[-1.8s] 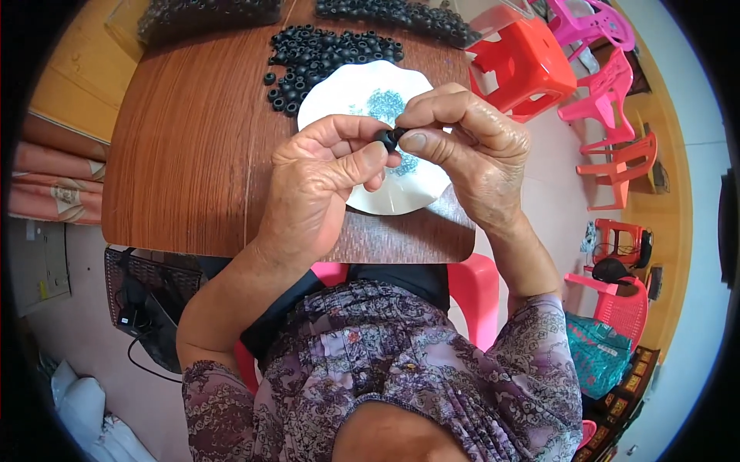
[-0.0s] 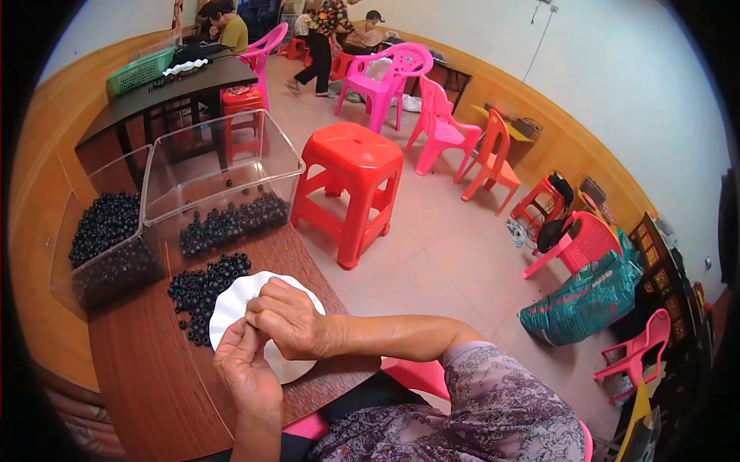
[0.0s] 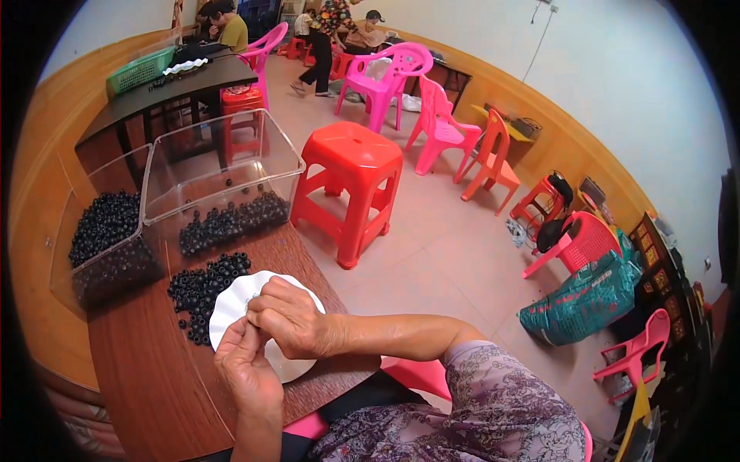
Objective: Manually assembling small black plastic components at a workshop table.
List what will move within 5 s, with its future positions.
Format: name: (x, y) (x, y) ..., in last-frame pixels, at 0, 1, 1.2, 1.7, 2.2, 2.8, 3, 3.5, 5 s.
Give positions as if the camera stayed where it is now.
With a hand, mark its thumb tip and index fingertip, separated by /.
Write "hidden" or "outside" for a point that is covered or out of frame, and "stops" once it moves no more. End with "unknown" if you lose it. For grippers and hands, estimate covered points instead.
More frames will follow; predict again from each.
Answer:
round black plastic shell: (183, 325) (183, 325) (183, 325) (183, 325) (183, 325) (183, 325) (183, 325) (182, 323) (251, 355)
left hand: (244, 324)/(253, 318) (240, 339)/(244, 333) (244, 340)/(250, 336) (240, 334)/(251, 328) (238, 351)/(238, 341) (69, 229)/(59, 213) (153, 312)/(151, 296) (180, 323)/(181, 309) (242, 355)/(253, 345)
right hand: (263, 332)/(261, 318) (259, 353)/(243, 331) (262, 355)/(251, 336) (261, 346)/(249, 325) (291, 330)/(277, 314) (298, 310)/(288, 302) (303, 307)/(293, 300) (290, 313)/(280, 308) (266, 352)/(248, 340)

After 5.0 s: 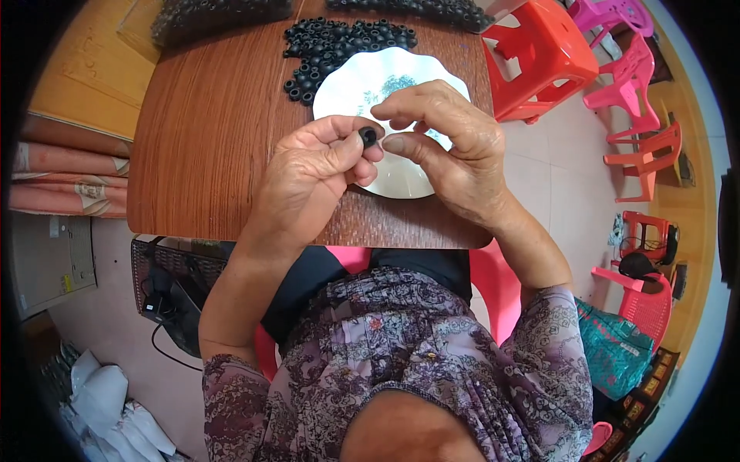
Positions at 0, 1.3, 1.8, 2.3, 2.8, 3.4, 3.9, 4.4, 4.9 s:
round black plastic shell: (368, 136) (297, 117) (339, 127) (369, 122) (269, 84) (232, 82) (243, 83) (304, 91) (372, 122)
small black plastic insert: hidden hidden hidden hidden hidden hidden hidden (350, 85) (394, 112)
left hand: (354, 132)/(376, 127) (288, 115)/(304, 112) (327, 126)/(345, 119) (355, 123)/(373, 113) (261, 89)/(279, 78) (224, 86)/(240, 77) (236, 86)/(249, 77) (294, 95)/(306, 85) (358, 125)/(373, 111)
right hand: (390, 144)/(383, 114) (373, 129)/(373, 121) (378, 126)/(374, 111) (369, 140)/(388, 115) (354, 83)/(333, 67) (297, 70)/(301, 68) (298, 60)/(288, 59) (356, 96)/(353, 75) (401, 126)/(402, 100)

